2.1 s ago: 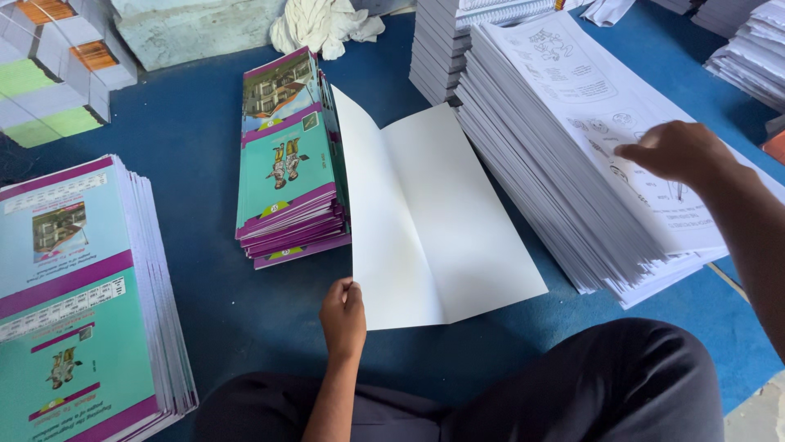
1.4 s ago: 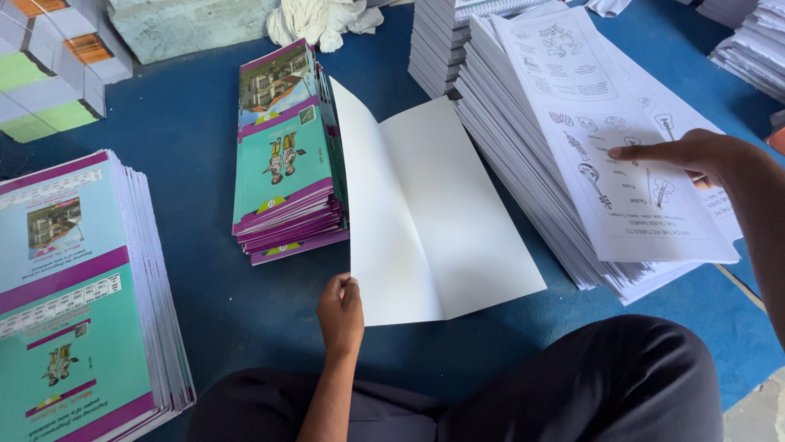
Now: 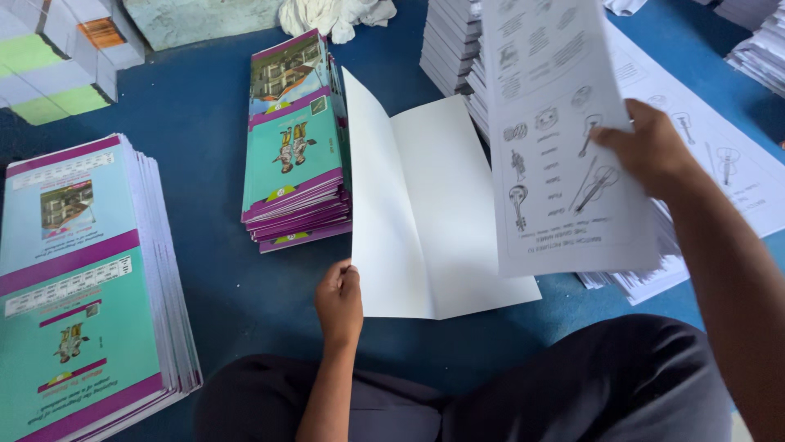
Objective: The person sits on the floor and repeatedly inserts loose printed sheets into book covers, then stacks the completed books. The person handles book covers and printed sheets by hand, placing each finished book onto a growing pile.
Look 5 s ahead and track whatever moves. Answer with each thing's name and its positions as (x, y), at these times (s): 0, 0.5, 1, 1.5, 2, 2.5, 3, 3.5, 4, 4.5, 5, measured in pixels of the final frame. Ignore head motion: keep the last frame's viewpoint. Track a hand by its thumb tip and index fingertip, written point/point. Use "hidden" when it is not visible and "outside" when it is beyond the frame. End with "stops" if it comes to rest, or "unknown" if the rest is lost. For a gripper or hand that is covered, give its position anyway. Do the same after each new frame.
teal and purple book cover: (417, 209) (395, 212) (392, 211) (393, 208) (394, 208) (444, 201) (449, 203) (448, 210) (448, 205) (446, 187) (448, 195)
bundle of printed white sheets: (558, 123) (468, 185) (453, 195) (453, 194) (454, 196) (505, 258) hidden hidden hidden hidden hidden
left hand: (354, 268)/(359, 262) (357, 269)/(360, 260) (357, 270)/(360, 260) (356, 269)/(361, 260) (360, 265)/(367, 259) (416, 295)/(418, 285) (419, 316)/(430, 296) (429, 325)/(434, 300) (428, 317)/(432, 296) (441, 305)/(434, 277) (445, 305)/(437, 281)
right hand: (594, 133)/(601, 123) (492, 196)/(495, 186) (474, 205)/(476, 195) (475, 205)/(478, 194) (476, 206)/(479, 200) (472, 213)/(474, 204) (473, 218)/(476, 221) (471, 226)/(491, 244) (472, 226)/(476, 226) (455, 205)/(465, 193) (460, 213)/(474, 196)

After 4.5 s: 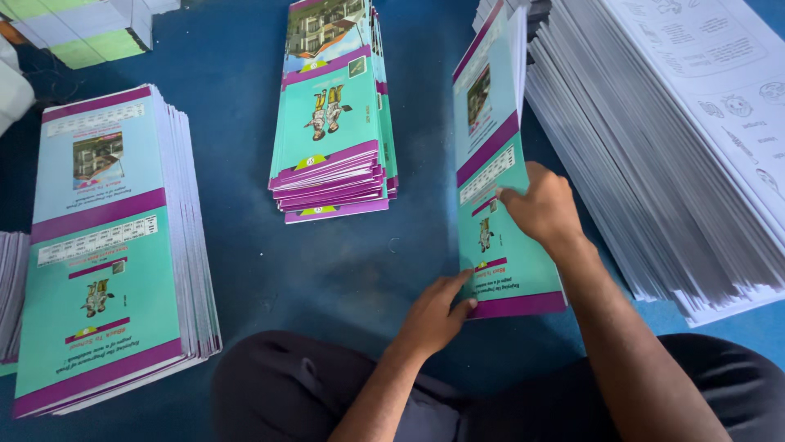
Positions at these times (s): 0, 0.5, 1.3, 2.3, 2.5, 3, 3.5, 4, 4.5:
teal and purple book cover: (493, 172) (495, 180) (476, 141) (493, 132) (499, 140) (493, 143) (466, 124) (341, 96) (115, 134)
left hand: (472, 301)/(468, 269) (478, 301)/(471, 273) (420, 212)/(433, 205) (436, 171)/(436, 155) (443, 176)/(445, 161) (440, 213)/(438, 190) (417, 201)/(416, 184) (301, 172)/(299, 152) (95, 203)/(89, 183)
right hand: (502, 193)/(514, 180) (505, 202)/(523, 184) (516, 186)/(512, 152) (517, 181)/(527, 149) (512, 189)/(523, 158) (510, 196)/(519, 165) (498, 205)/(502, 188) (408, 214)/(409, 185) (226, 257)/(223, 205)

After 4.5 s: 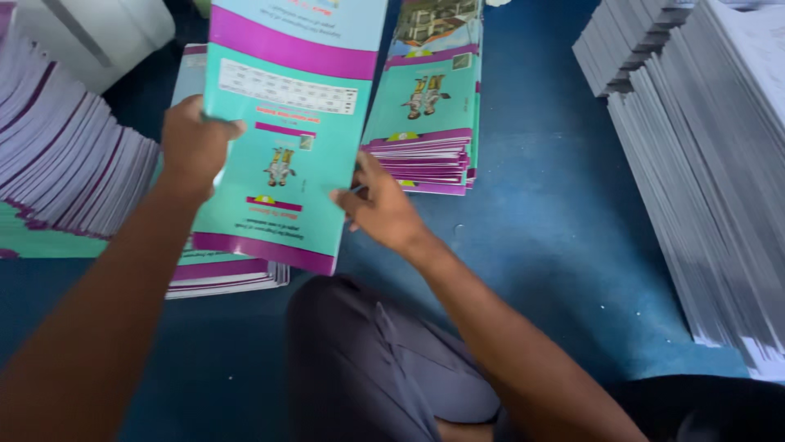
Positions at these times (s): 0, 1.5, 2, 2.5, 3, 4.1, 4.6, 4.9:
teal and purple book cover: (292, 68) (214, 152) (216, 154) (217, 147) (212, 155) stops
left hand: (240, 126)/(238, 109) (177, 182)/(161, 173) (181, 185)/(170, 178) (217, 175)/(187, 139) (375, 177)/(376, 161) (411, 234)/(427, 221) (411, 232)/(427, 214) (409, 229)/(424, 211)
right hand: (334, 195)/(339, 151) (261, 230)/(262, 204) (264, 232)/(271, 216) (289, 216)/(298, 194) (401, 207)/(404, 201) (460, 129)/(476, 139) (464, 134)/(470, 145) (493, 137)/(487, 141)

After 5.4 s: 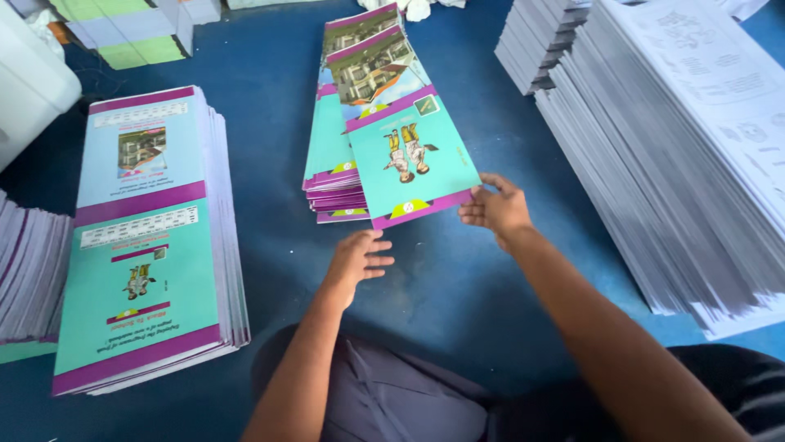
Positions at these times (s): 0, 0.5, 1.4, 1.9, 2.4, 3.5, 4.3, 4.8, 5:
teal and purple book cover: (391, 115) (402, 142) (433, 170) (453, 179) (467, 197) (471, 197) (473, 201) stops
left hand: (370, 234)/(381, 233) (380, 240)/(388, 240) (434, 251)/(437, 250) (449, 252)/(458, 251) (434, 246)/(437, 248) (390, 256)/(396, 257) (394, 260)/(400, 246) (396, 258)/(397, 240) (398, 258)/(399, 239)
right hand: (476, 189)/(472, 181) (482, 241)/(479, 236) (465, 256)/(464, 260) (470, 256)/(460, 260) (540, 229)/(533, 234) (556, 270)/(587, 249) (485, 283)/(500, 253) (514, 254)/(528, 229) (560, 223)/(573, 197)

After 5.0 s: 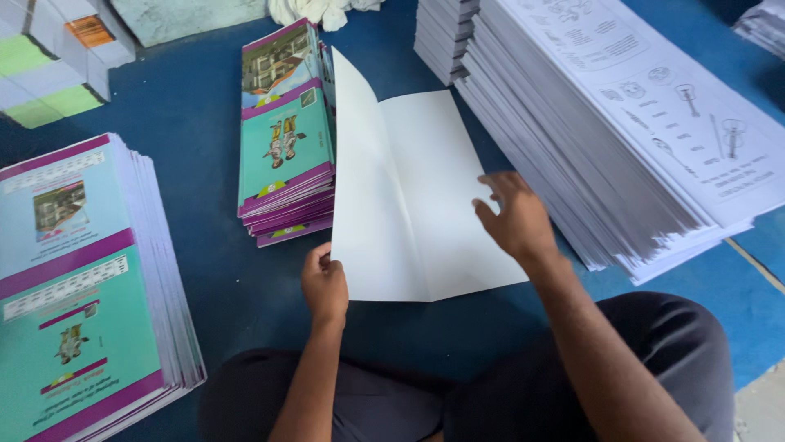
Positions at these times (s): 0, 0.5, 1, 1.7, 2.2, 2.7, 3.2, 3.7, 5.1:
teal and purple book cover: (408, 196) (411, 196) (410, 197) (408, 196) (407, 196) (407, 196) (407, 196) (408, 195) (384, 200)
bundle of printed white sheets: (635, 88) (635, 88) (634, 86) (624, 91) (615, 90) (613, 95) (611, 96) (615, 93) (454, 174)
right hand: (474, 205)/(482, 178) (626, 114)/(635, 94) (639, 145)/(651, 135) (613, 116)/(624, 119) (623, 130)/(687, 118) (628, 138)/(677, 146) (627, 141)/(674, 148) (657, 129)/(683, 137) (480, 194)/(481, 179)

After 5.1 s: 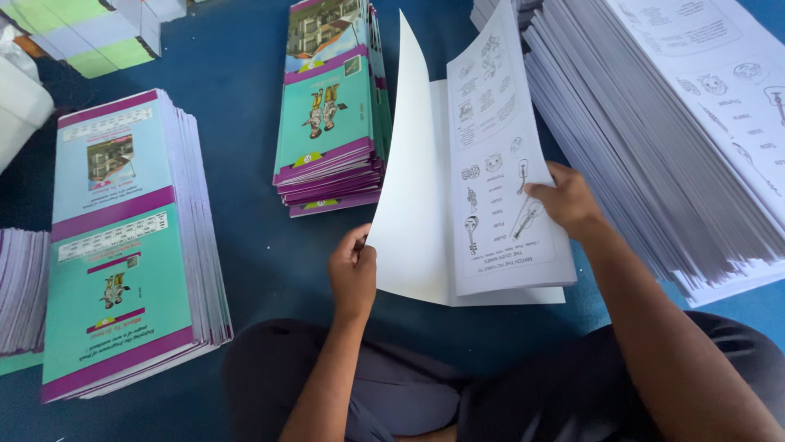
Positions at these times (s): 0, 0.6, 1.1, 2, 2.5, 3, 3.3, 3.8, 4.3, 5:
teal and purple book cover: (423, 184) (421, 180) (420, 180) (420, 183) (445, 170) (489, 174) (490, 175) (490, 182) (481, 181) (494, 159)
bundle of printed white sheets: (500, 163) (490, 170) (489, 170) (489, 174) (493, 180) (556, 285) hidden hidden hidden hidden
left hand: (371, 249)/(374, 226) (372, 247)/(374, 224) (371, 248)/(375, 225) (372, 248)/(376, 225) (371, 229)/(411, 224) (451, 281)/(462, 264) (450, 288)/(462, 268) (452, 267)/(435, 245) (448, 255)/(455, 249) (466, 270)/(461, 258)
right hand: (527, 188)/(530, 171) (516, 197)/(520, 181) (517, 199)/(523, 182) (517, 202)/(520, 185) (517, 205)/(518, 188) (514, 207)/(515, 200) (538, 177)/(537, 215) (523, 216)/(538, 217) (514, 203)/(525, 212) (517, 172)/(524, 154)

